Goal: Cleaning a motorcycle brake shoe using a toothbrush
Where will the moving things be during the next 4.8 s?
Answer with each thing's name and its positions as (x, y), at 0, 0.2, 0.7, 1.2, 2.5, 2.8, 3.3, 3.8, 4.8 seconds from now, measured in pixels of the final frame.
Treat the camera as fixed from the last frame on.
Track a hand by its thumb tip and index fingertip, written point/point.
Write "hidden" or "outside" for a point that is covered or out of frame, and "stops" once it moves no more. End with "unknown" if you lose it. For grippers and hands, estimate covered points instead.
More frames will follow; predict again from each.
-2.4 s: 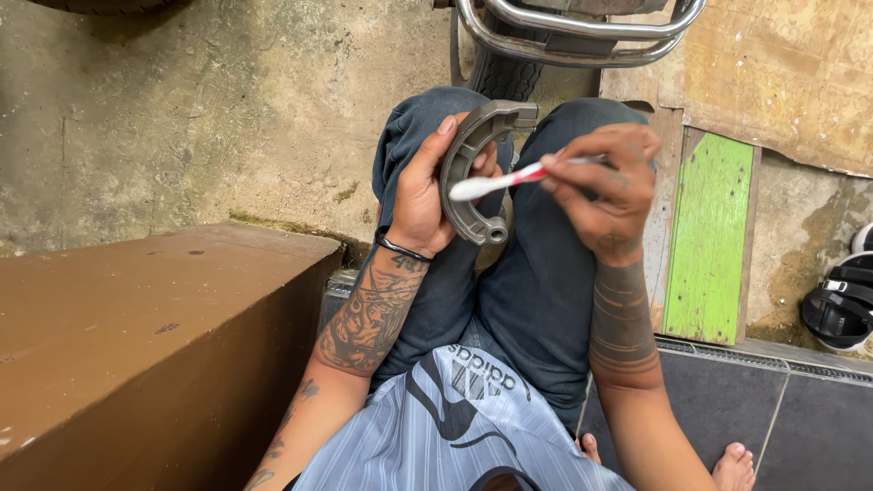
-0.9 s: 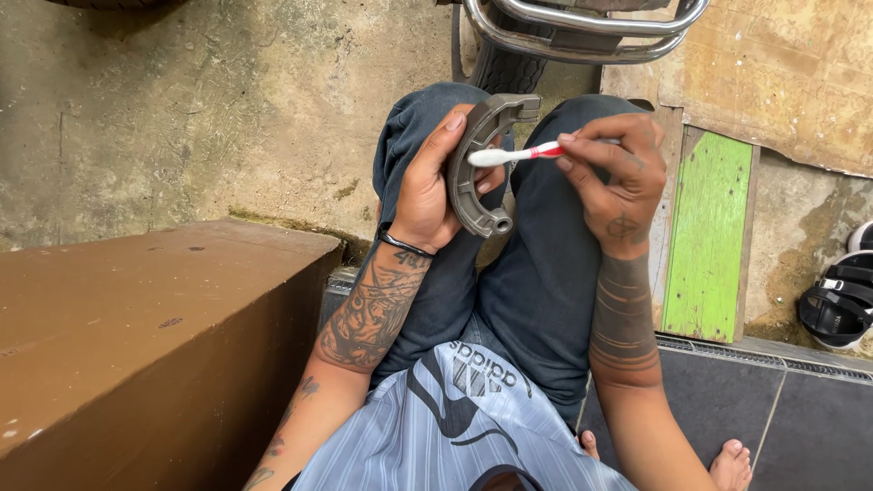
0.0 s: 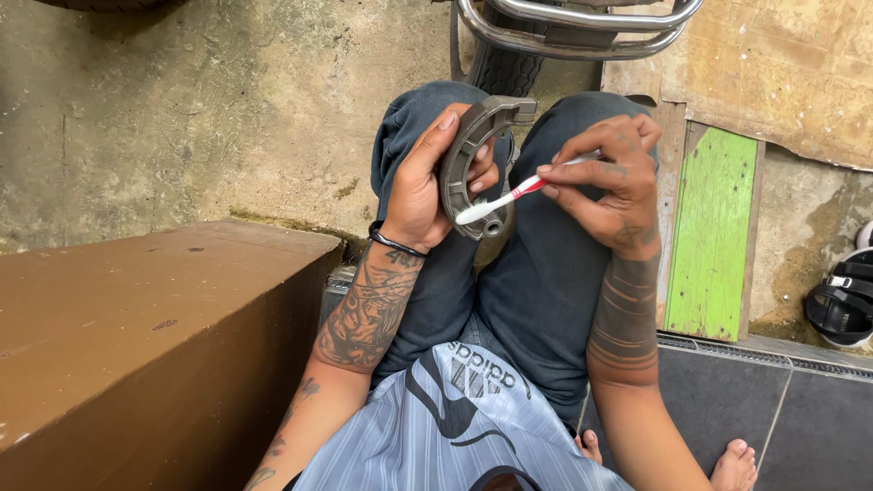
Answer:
white and red toothbrush: (527, 187) (541, 149) (526, 174) (556, 142) (564, 126) (571, 122) (578, 120) (588, 117) (590, 128)
left hand: (454, 118)/(489, 119) (458, 122)/(492, 124) (460, 125)/(495, 128) (459, 119)/(492, 114) (450, 119)/(475, 106) (451, 121)/(475, 105) (448, 120)/(473, 104) (444, 115)/(473, 105) (440, 114)/(463, 128)
right hand: (537, 177)/(540, 167) (553, 156)/(559, 139) (546, 165)/(554, 151) (571, 144)/(584, 131) (583, 130)/(597, 121) (584, 128)/(597, 122) (589, 129)/(602, 122) (595, 128)/(607, 121) (607, 137)/(615, 127)

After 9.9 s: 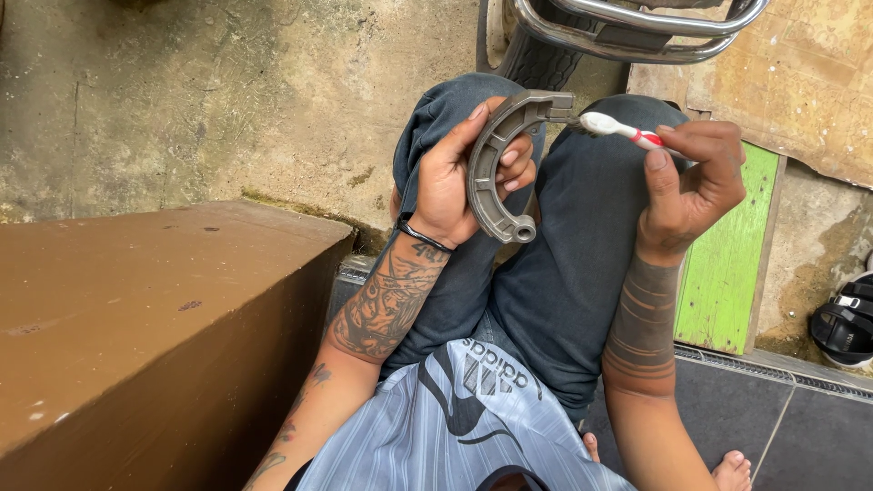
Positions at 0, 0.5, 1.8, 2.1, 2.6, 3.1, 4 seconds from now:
curved grey metal brake shoe: (483, 154) (486, 151) (496, 144) (500, 140) (503, 138) (502, 140) (488, 164)
left hand: (484, 110)/(508, 128) (488, 116)/(506, 126) (515, 143)/(510, 126) (525, 149)/(515, 126) (533, 152)/(521, 123) (528, 146)/(519, 127) (489, 126)/(531, 118)

